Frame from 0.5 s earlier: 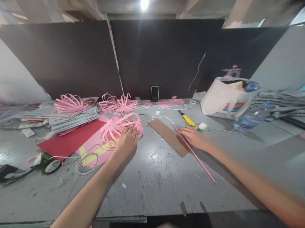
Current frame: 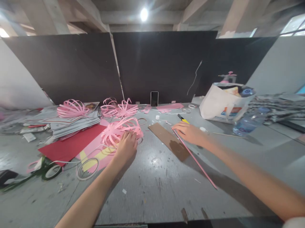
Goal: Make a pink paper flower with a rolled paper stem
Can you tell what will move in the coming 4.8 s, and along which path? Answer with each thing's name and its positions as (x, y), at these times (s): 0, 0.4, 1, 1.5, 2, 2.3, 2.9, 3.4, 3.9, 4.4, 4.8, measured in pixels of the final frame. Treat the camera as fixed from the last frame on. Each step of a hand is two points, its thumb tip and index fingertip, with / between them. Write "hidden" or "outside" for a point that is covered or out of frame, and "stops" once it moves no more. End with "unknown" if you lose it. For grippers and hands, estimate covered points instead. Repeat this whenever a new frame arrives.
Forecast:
pink looped paper flower: (121, 132) (121, 132) (121, 132) (121, 132) (121, 132) (121, 132) (131, 134) (134, 134) (132, 133) (133, 136) (134, 136)
small pink paper disc: hidden hidden hidden hidden hidden (140, 106) (145, 112) (149, 143) stops
left hand: (135, 140)/(137, 135) (136, 140)/(138, 136) (136, 140)/(139, 138) (136, 144)/(141, 137) (137, 147)/(141, 138) (133, 147)/(140, 139) (145, 149)/(149, 146) (119, 131)/(121, 128) (121, 129)/(117, 125) (124, 133)/(121, 131) (123, 136)/(121, 138)
right hand: (177, 130)/(171, 132) (164, 129)/(159, 131) (146, 112)/(147, 110) (142, 109)/(143, 107) unknown

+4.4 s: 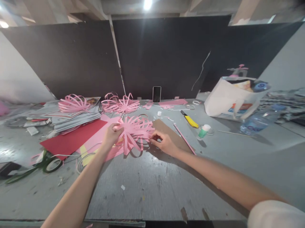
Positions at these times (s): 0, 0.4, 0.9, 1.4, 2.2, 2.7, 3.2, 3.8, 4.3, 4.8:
pink looped paper flower: (134, 132) (135, 132) (136, 132) (136, 133) (140, 134) (140, 134) (139, 134) (135, 134) (126, 130) (104, 127)
small pink paper disc: (150, 140) (149, 139) (153, 138) (154, 132) (153, 129) (153, 130) (157, 131) (160, 140) (163, 143) (157, 136)
left hand: (124, 128)/(121, 126) (124, 132)/(121, 133) (123, 130)/(123, 133) (124, 129)/(123, 131) (135, 131)/(129, 130) (135, 132)/(131, 130) (130, 132)/(127, 122) (123, 132)/(116, 123) (123, 130)/(117, 124) (120, 131)/(118, 125)
right hand: (149, 140)/(151, 140) (149, 140)/(151, 141) (151, 139)/(151, 139) (155, 133)/(155, 134) (153, 131)/(153, 129) (153, 131)/(152, 130) (157, 131)/(155, 131) (174, 143)/(173, 142) (162, 144)/(162, 142) (157, 138)/(157, 137)

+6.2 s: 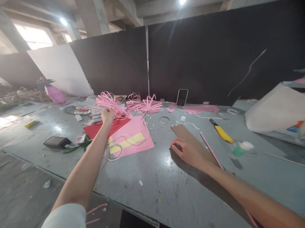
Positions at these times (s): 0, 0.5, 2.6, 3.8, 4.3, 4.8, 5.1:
pink looped paper flower: hidden (126, 112) (141, 131) (155, 116) (168, 140) (162, 147) (162, 149)

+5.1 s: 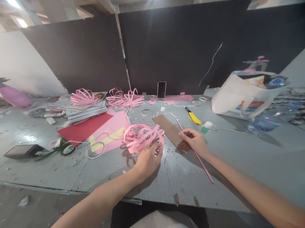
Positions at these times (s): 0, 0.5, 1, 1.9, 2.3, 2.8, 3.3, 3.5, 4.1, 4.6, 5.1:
pink looped paper flower: (143, 139) (143, 139) (143, 138) (148, 138) (153, 132) (152, 132) (148, 136) (150, 139) (138, 138) (142, 137) (140, 139)
left hand: (159, 149)/(161, 150) (157, 149)/(158, 148) (157, 149)/(158, 151) (155, 150)/(157, 148) (153, 145)/(154, 144) (146, 142)/(146, 144) (136, 116)/(134, 121) (151, 125)/(154, 124) (158, 130)/(160, 131) (160, 133)/(165, 127) (158, 139)/(169, 132)
right hand: (179, 134)/(181, 137) (176, 135)/(178, 138) (159, 126)/(162, 130) (160, 128)/(166, 130) (164, 119)/(170, 122) (162, 120)/(165, 123) (154, 123)/(158, 128) (153, 126)/(157, 131) (169, 129)/(170, 133) (168, 130)/(169, 131) (188, 121)/(188, 123)

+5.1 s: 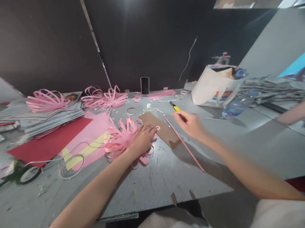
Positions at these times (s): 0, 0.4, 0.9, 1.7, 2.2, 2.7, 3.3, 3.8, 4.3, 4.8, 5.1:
green and white glue stick: (192, 121) (190, 122) (168, 113) (160, 121) stops
right hand: (176, 116)/(175, 118) (186, 124)/(193, 120) (167, 115)/(168, 110) (157, 122)/(158, 121) (156, 123)/(157, 122) (154, 123)/(156, 119) (154, 123)/(155, 119) (158, 124)/(155, 122) stops

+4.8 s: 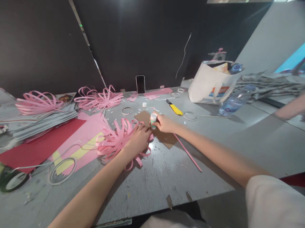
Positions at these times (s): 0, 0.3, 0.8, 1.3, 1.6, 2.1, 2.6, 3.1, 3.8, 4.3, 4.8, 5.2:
green and white glue stick: (153, 121) (153, 120) (154, 121) (156, 119) (157, 115) (155, 117) (154, 118) (160, 108) (169, 104) (170, 106) stops
left hand: (143, 138)/(153, 130) (144, 138)/(153, 130) (144, 139)/(153, 129) (146, 138)/(153, 131) (150, 133)/(153, 133) (148, 126)/(149, 126) (147, 126)/(149, 126) (148, 126)/(149, 128) (147, 126)/(149, 127) (147, 124)/(149, 126) (150, 125)/(151, 126) (150, 125)/(152, 126)
right hand: (154, 124)/(150, 120) (154, 124)/(151, 120) (154, 124)/(151, 121) (153, 118)/(155, 117) (157, 112)/(158, 113) (155, 117)/(155, 116) (154, 118)/(154, 117) (161, 105)/(160, 106) (168, 113)/(162, 112) (169, 115)/(162, 115) (152, 122)/(153, 123) (151, 124)/(153, 126)

